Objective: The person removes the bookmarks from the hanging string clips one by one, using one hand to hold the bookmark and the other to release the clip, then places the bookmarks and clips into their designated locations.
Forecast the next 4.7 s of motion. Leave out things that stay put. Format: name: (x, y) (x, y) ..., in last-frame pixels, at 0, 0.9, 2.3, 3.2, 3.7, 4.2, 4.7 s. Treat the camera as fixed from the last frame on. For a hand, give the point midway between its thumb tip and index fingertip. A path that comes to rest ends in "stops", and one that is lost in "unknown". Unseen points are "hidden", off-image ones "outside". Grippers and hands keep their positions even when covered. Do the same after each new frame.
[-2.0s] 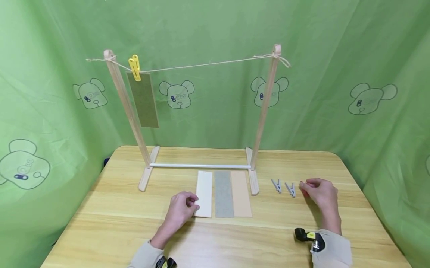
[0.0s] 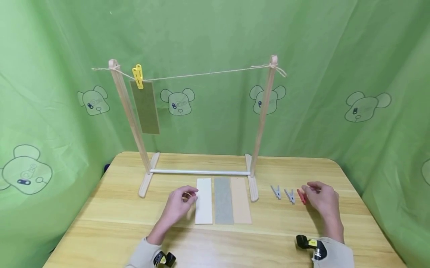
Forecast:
left hand: (208, 194) (198, 175) (180, 157) (167, 151) (158, 147) (151, 138) (152, 133)
right hand: (314, 185) (313, 176) (311, 166) (299, 159) (289, 156) (281, 153) (272, 152)

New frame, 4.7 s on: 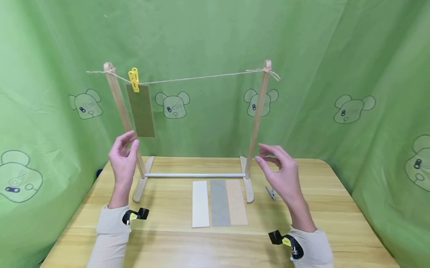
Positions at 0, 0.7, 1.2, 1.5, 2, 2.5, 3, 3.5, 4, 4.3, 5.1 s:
right hand: (268, 153) (258, 151) (249, 145) (243, 139) (231, 129) (221, 121) (209, 112) (201, 106) (193, 101) (188, 98) (176, 88)

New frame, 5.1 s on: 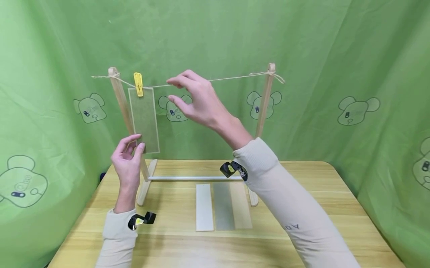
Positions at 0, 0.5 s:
right hand: (180, 92) (173, 85)

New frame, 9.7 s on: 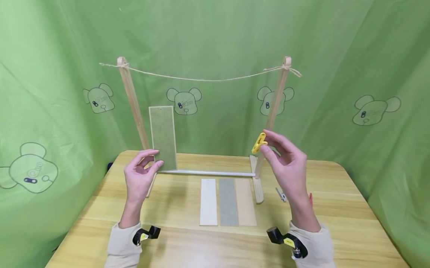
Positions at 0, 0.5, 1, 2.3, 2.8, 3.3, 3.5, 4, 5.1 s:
green bookmark: (163, 138) (164, 140) (168, 141) (171, 142) (174, 148) (177, 154) (178, 158) (179, 165) (183, 181)
yellow clothespin: (259, 144) (276, 150) (282, 154) (292, 158) (288, 161) (287, 164) (286, 166) (285, 167) (279, 175)
left hand: (172, 157) (172, 158) (176, 158) (177, 158) (180, 164) (183, 170) (183, 172) (185, 179) (188, 193)
right hand: (273, 141) (291, 148) (297, 153) (303, 156) (299, 158) (297, 160) (297, 161) (295, 162) (289, 169)

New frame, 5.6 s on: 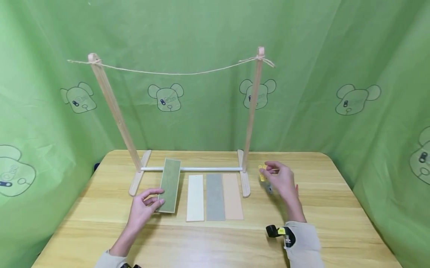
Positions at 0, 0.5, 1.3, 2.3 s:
green bookmark: (169, 185) (171, 191) (173, 197) (172, 197)
yellow clothespin: (262, 173) (261, 176) (256, 183) hidden
left hand: (175, 196) (177, 201) (178, 205) (178, 207)
right hand: (273, 166) (272, 169) (266, 176) (266, 181)

